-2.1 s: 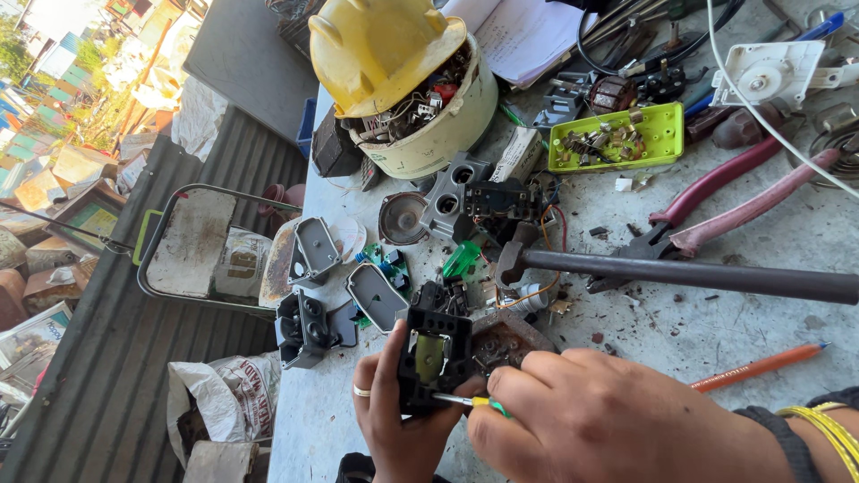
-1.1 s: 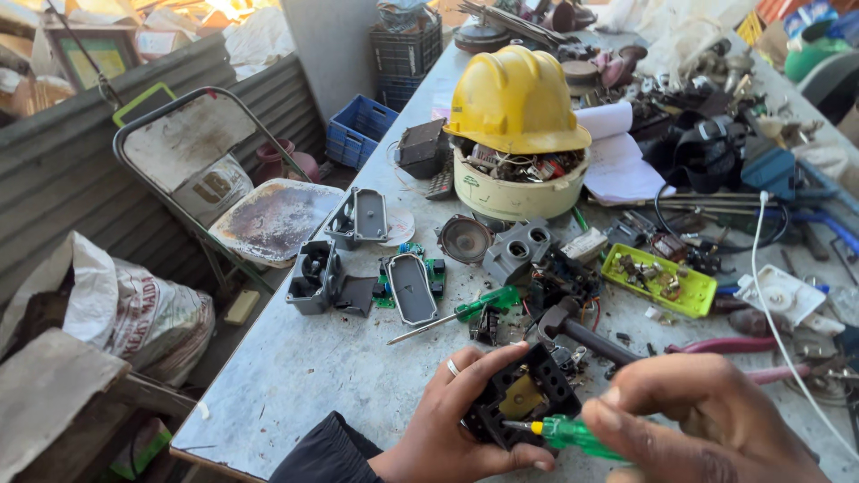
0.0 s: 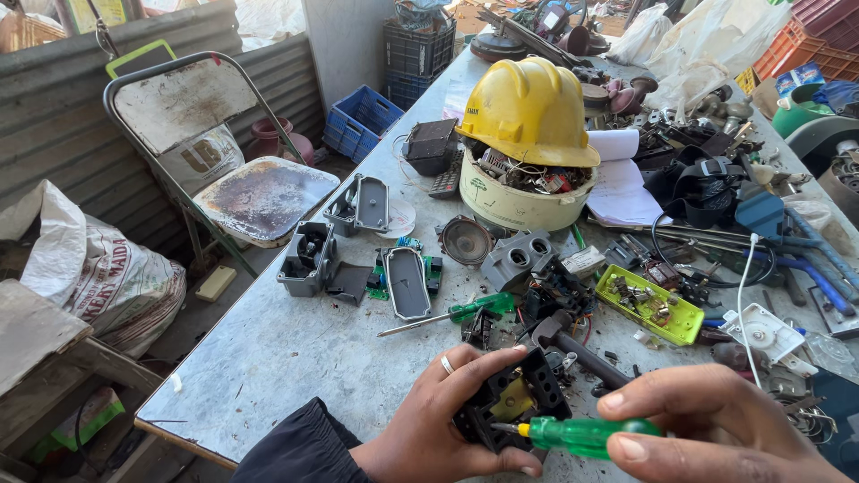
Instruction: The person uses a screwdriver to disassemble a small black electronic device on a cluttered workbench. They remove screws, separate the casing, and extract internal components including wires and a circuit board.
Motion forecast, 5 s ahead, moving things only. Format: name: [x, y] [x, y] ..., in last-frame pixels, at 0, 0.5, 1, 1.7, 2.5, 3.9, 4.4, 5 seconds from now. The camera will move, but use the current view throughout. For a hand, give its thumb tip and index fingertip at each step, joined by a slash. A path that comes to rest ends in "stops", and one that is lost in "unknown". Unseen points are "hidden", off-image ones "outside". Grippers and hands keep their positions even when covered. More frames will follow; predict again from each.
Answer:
small black electronic device with yellow plate: [511, 401] [512, 401] [512, 399] [513, 399] [511, 397] [509, 396] [510, 397] [491, 329]
green screwdriver with yellow collar: [569, 435] [572, 440] [573, 442] [569, 444] [571, 439] [572, 426] [565, 428] [690, 370]
left hand: [533, 482]/[521, 349] [533, 481]/[520, 347] [536, 479]/[520, 346] [534, 477]/[520, 348] [532, 474]/[517, 348] [532, 473]/[515, 347] [532, 474]/[516, 346] [506, 372]/[505, 291]
right hand: outside/[626, 455] outside/[649, 418] outside/[645, 437] outside/[647, 441] outside/[648, 422] [598, 462]/[623, 406] [609, 462]/[601, 416] [723, 422]/[714, 395]

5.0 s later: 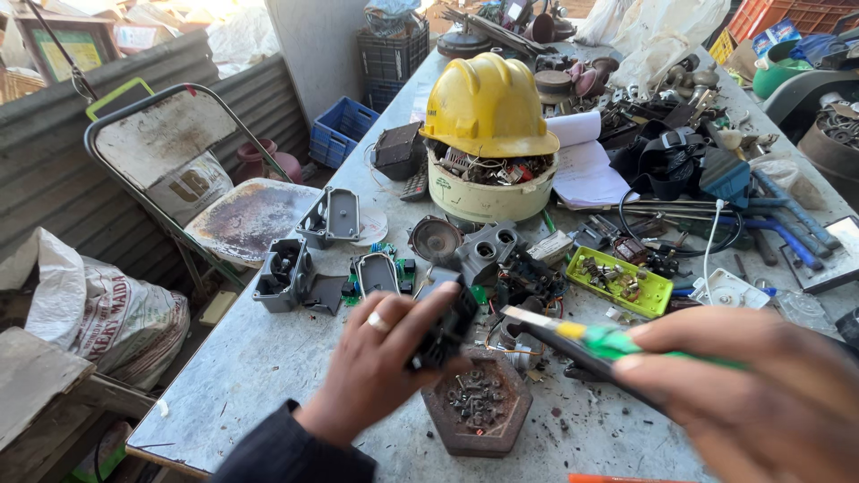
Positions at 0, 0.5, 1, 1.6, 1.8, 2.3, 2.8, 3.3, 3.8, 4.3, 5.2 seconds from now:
small black electronic device with yellow plate: [444, 325] [488, 352] [473, 284] [457, 343] [453, 354] [456, 384] stops
green screwdriver with yellow collar: [612, 345] [695, 345] [736, 355] [599, 344] [578, 345] [568, 369] [561, 372] [545, 385] [512, 368] [522, 365] [533, 367]
left hand: [464, 364]/[453, 286] [458, 373]/[501, 352] [445, 338]/[495, 294] [454, 405]/[457, 305] [449, 413]/[451, 314] [441, 426]/[464, 342] [447, 431]/[465, 341] [449, 430]/[465, 342] [452, 426]/[467, 342] stops
right hand: [647, 391]/[628, 365] [740, 399]/[738, 371] [754, 413]/[756, 358] [620, 368]/[620, 319] [596, 363]/[605, 313] [589, 398]/[600, 347] [584, 399]/[591, 354] [587, 435]/[572, 407] [532, 411]/[530, 377] [546, 425]/[514, 386] [563, 395]/[556, 351]

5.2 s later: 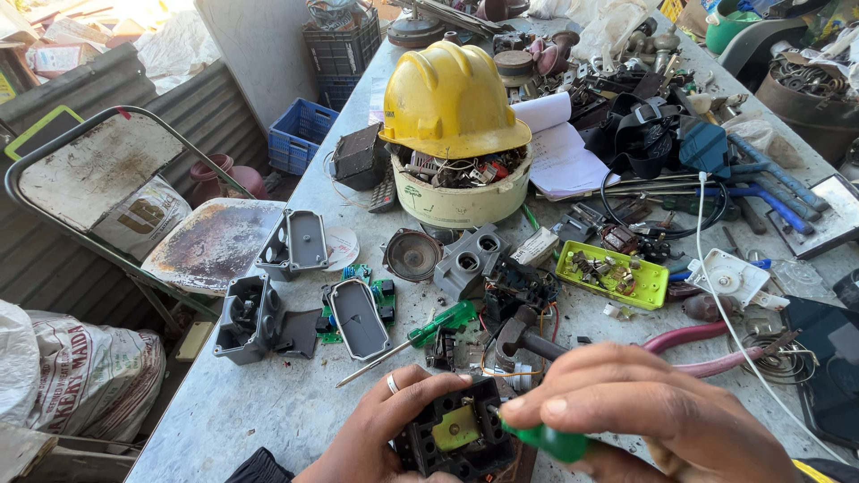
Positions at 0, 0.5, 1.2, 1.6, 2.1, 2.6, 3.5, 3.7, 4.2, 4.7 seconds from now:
small black electronic device with yellow plate: [455, 429] [456, 430] [455, 429] [453, 430] [454, 429] [453, 429] [452, 429] [452, 433] [455, 442] [458, 452]
green screwdriver with yellow collar: [542, 435] [517, 445] [537, 417] [530, 424] [526, 424] [544, 424] [524, 416] [530, 418] [514, 424] [522, 440]
left hand: outside/[459, 380] outside/[461, 381] outside/[459, 380] outside/[459, 380] outside/[458, 383] outside/[458, 380] outside/[458, 381] outside/[459, 385] outside/[465, 395] [466, 478]/[472, 411]
right hand: [582, 462]/[571, 418] outside/[537, 452] outside/[565, 449] [573, 471]/[559, 418] [554, 476]/[555, 431] [567, 462]/[570, 410] [566, 461]/[555, 419] [553, 454]/[550, 407] [574, 459]/[538, 426] outside/[538, 456]

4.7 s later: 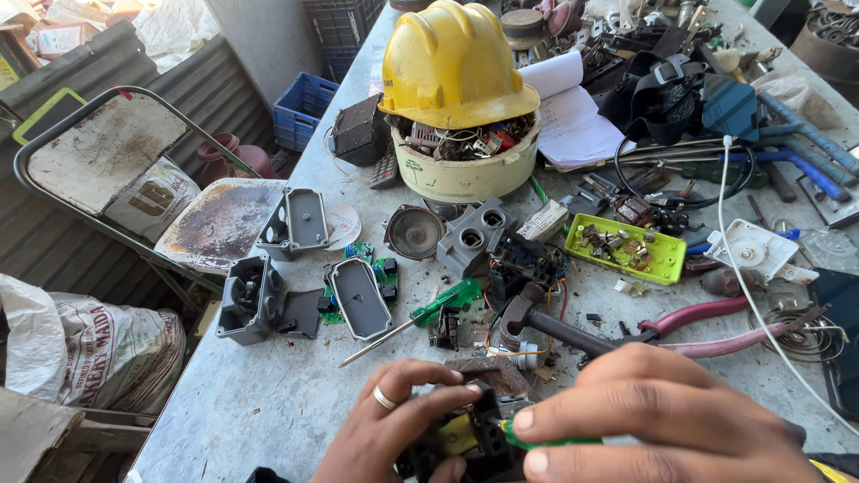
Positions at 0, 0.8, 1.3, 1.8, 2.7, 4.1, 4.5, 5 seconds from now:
small black electronic device with yellow plate: [458, 435] [443, 436] [433, 437] [433, 441] [431, 440] [441, 446] stops
green screwdriver with yellow collar: [518, 432] [494, 438] [480, 441] [488, 445] [489, 451] [503, 464] [508, 450] [492, 455]
left hand: [466, 461]/[472, 393] [473, 440]/[486, 418] [474, 439]/[476, 410] [488, 463]/[487, 423] [489, 459]/[487, 418] [507, 473]/[494, 423] [500, 470]/[480, 418] [496, 475]/[494, 426]
right hand: outside/[535, 450] outside/[502, 480] outside/[472, 478] outside/[475, 463] outside/[506, 464] outside outside outside

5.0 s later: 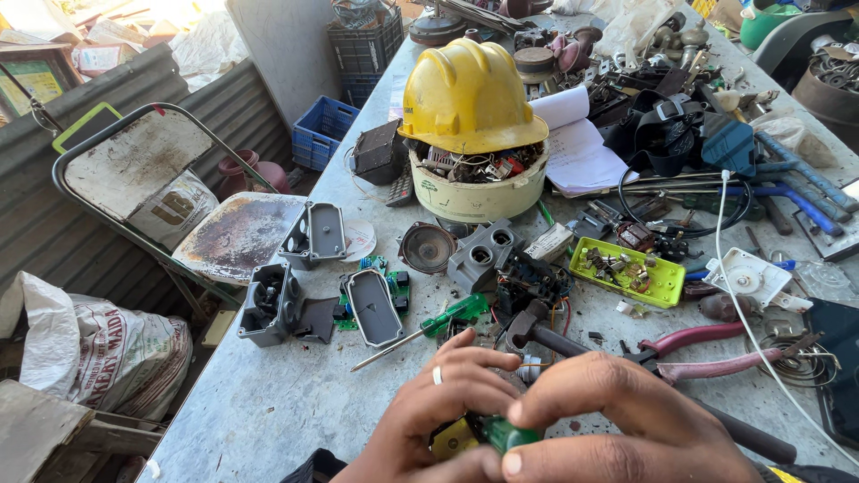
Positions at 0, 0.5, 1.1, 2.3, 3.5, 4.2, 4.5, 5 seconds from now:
green screwdriver with yellow collar: [505, 433] [517, 441] [530, 434] hidden hidden hidden hidden hidden
left hand: [505, 463]/[505, 419] [501, 449]/[500, 415] [510, 452]/[512, 417] [499, 463]/[512, 430] [504, 450]/[523, 430] [493, 462]/[499, 410] [512, 455]/[505, 415] [510, 463]/[503, 423]
right hand: outside/[524, 465] outside/[518, 463] outside/[532, 464] outside outside outside/[483, 469] outside/[477, 454] outside/[473, 472]

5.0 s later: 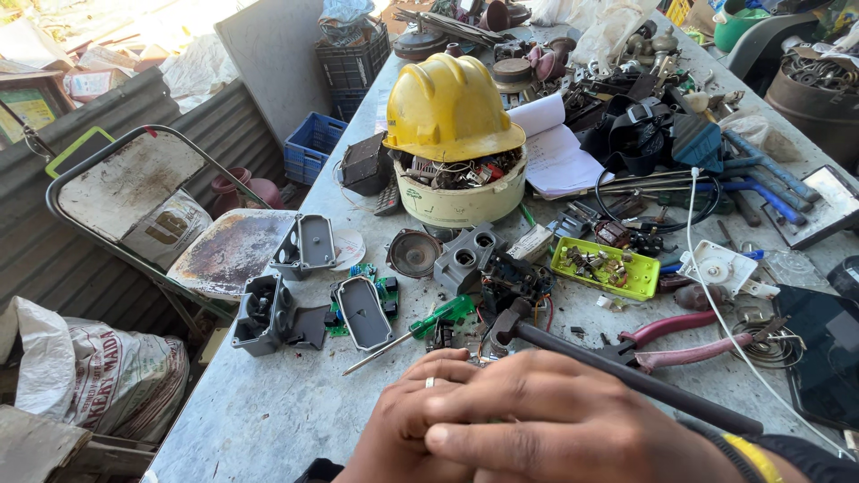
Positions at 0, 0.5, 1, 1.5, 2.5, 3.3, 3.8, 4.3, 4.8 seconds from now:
right hand: outside/[448, 445] outside/[455, 477] [508, 482]/[467, 439] [510, 470]/[460, 425] [480, 467]/[448, 428] outside/[449, 457] [472, 463]/[454, 416] [481, 471]/[444, 421] outside/[441, 445]

